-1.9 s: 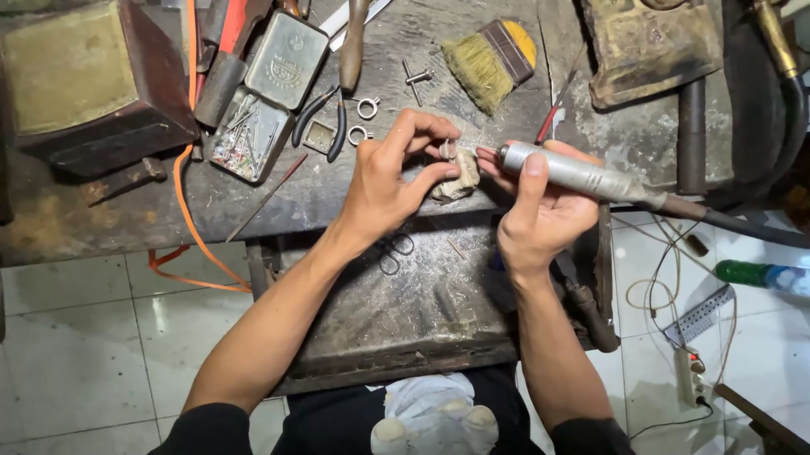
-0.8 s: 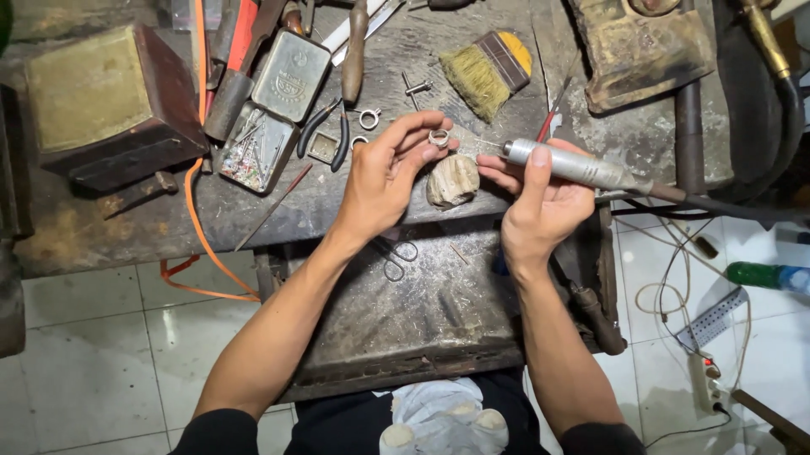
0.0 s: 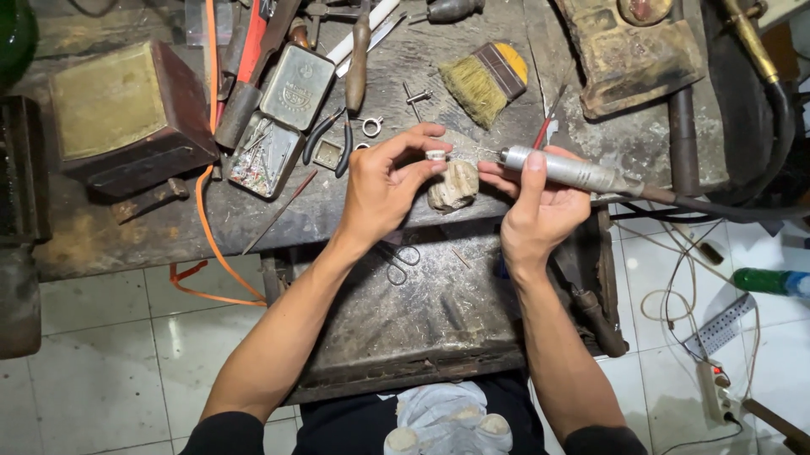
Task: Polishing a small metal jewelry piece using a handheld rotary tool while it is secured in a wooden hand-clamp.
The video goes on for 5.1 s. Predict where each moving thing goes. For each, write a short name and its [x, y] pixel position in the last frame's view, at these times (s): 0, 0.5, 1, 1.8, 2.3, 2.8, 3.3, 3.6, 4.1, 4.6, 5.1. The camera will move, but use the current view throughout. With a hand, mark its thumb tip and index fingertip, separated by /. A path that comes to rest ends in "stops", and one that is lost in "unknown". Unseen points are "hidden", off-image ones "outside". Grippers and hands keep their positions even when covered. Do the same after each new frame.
small silver ring: [437, 155] [442, 167] [447, 164] [446, 162] [446, 149] [440, 152] [425, 153] [417, 154] [405, 154] stops
left hand: [448, 165]/[444, 150] [459, 185]/[443, 180] [457, 182]/[445, 173] [452, 171]/[446, 166] [449, 162]/[448, 152] [449, 161]/[442, 161] [436, 161]/[430, 149] [432, 157]/[434, 148] [463, 278]/[467, 267] [453, 265]/[478, 247] [453, 259]/[466, 237]

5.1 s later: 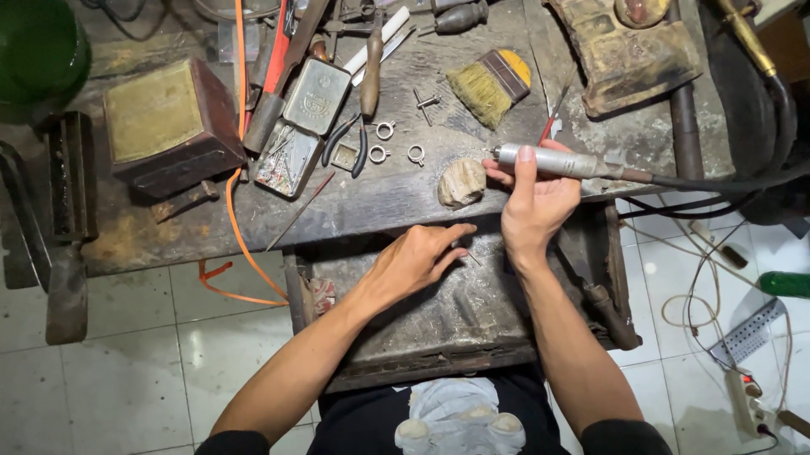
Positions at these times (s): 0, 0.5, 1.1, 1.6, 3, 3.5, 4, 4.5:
left hand: [463, 252]/[475, 231] [459, 259]/[470, 235] [455, 265]/[469, 243] [472, 264]/[473, 246] [387, 37]/[374, 74] [427, 84]/[396, 77] [460, 123]/[461, 117] [481, 113]/[475, 108]

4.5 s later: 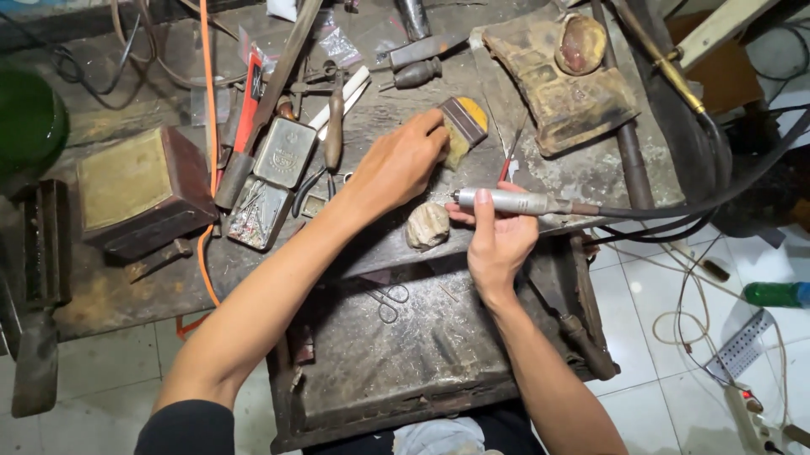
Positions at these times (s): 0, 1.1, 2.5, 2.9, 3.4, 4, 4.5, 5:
white wax stick: [338, 101] [338, 101] [338, 101] [305, 127] [378, 112] [416, 208] [422, 211] [372, 118]
left hand: [442, 157]/[436, 153] [341, 114]/[337, 130] [352, 83]/[367, 82] [357, 66]/[372, 83] [403, 105]/[398, 103] [410, 219]/[398, 215] [412, 223]/[398, 222] [372, 150]/[361, 138]
right hand: [483, 191]/[496, 183] [484, 192]/[498, 186] [484, 191]/[497, 184] [482, 191]/[495, 183] [488, 195]/[500, 187] [496, 206]/[501, 195] stops

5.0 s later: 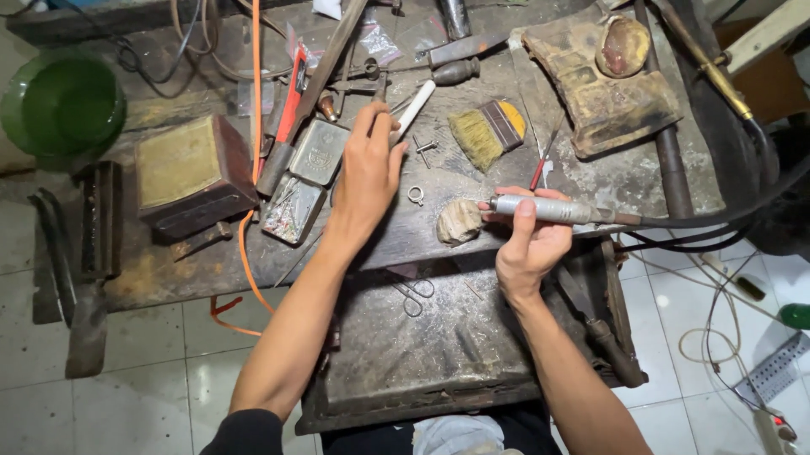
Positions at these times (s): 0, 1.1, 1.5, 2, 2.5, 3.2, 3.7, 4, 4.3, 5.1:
silver rotary tool handpiece: [552, 210] [554, 209] [556, 210] [563, 205] [569, 205] [551, 205] stops
small silver ring: [415, 195] [452, 189] [456, 189] [461, 198] stops
left hand: [406, 144]/[397, 132] [450, 196]/[454, 171] [449, 196]/[454, 170] [457, 200]/[462, 194] [453, 201]/[461, 186] [458, 202]/[458, 197] stops
right hand: [529, 199]/[535, 192] [535, 197]/[539, 190] [535, 197]/[544, 193] [543, 196]/[573, 187] [547, 196]/[579, 182] [512, 194]/[545, 188] [509, 193]/[541, 190] [510, 193]/[542, 190] [510, 193]/[542, 190] [505, 193]/[536, 192]

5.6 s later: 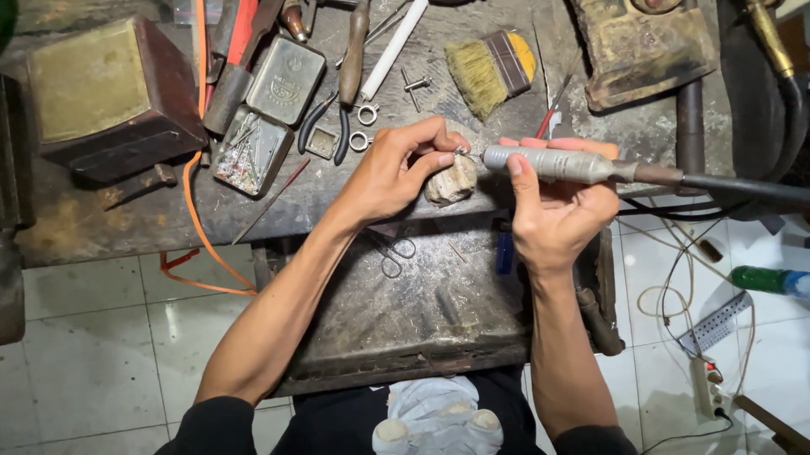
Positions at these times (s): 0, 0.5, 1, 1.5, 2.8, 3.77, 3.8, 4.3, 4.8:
silver rotary tool handpiece: [561, 164] [560, 161] [559, 160] [572, 170] [563, 149] [559, 145] [558, 145] [557, 147] [577, 160]
left hand: [455, 157]/[451, 155] [456, 159]/[452, 157] [457, 157]/[451, 158] [449, 151]/[461, 132] [451, 153]/[450, 149] [452, 155]/[444, 157] [452, 155]/[441, 158] [452, 156]/[441, 159] [448, 150]/[452, 148]
right hand: [502, 149]/[541, 147] [505, 145]/[541, 144] [506, 145]/[537, 144] [527, 147]/[554, 144] [516, 129]/[551, 127] [508, 135]/[538, 129] [510, 136]/[536, 131] [505, 138]/[534, 133] [542, 142]/[573, 143]

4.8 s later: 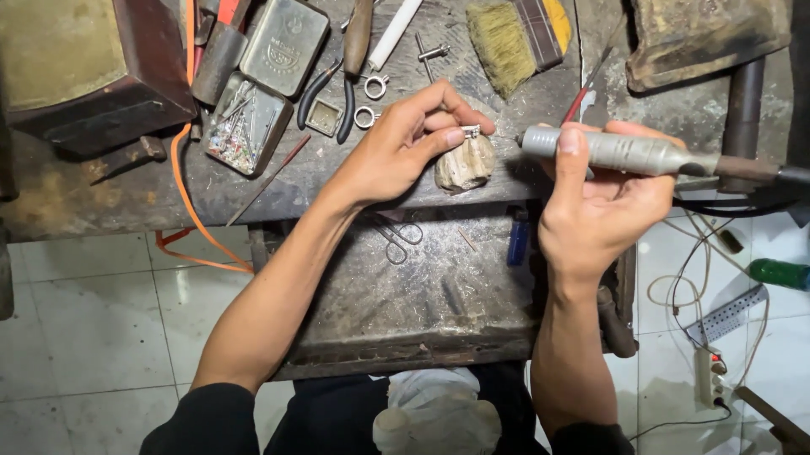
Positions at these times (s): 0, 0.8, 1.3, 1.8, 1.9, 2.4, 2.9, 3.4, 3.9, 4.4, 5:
silver rotary tool handpiece: [616, 153] [552, 178] [544, 180] [540, 179] [540, 178] [543, 173] [616, 151] [606, 149] [602, 147] [604, 149] [614, 153]
small silver ring: [471, 131] [485, 146] [479, 156] [479, 157] [480, 157] [477, 128] [482, 133] [481, 133] [482, 134] [483, 133] [462, 109]
left hand: [465, 133]/[469, 131] [486, 163]/[478, 124] [484, 161]/[467, 140] [483, 158]/[466, 143] [483, 157]/[469, 141] [471, 134]/[479, 109] [468, 136]/[473, 138] [469, 136]/[467, 138] [470, 137]/[464, 141] [471, 138]/[464, 142] [458, 122]/[470, 83]
right hand: [576, 130]/[612, 132] [497, 164]/[560, 160] [491, 168]/[554, 162] [488, 168]/[552, 159] [489, 167]/[550, 161] [497, 163]/[556, 157] [579, 129]/[627, 133] [572, 128]/[618, 135] [560, 128]/[608, 128] [566, 128]/[609, 130] [615, 134]/[640, 125]

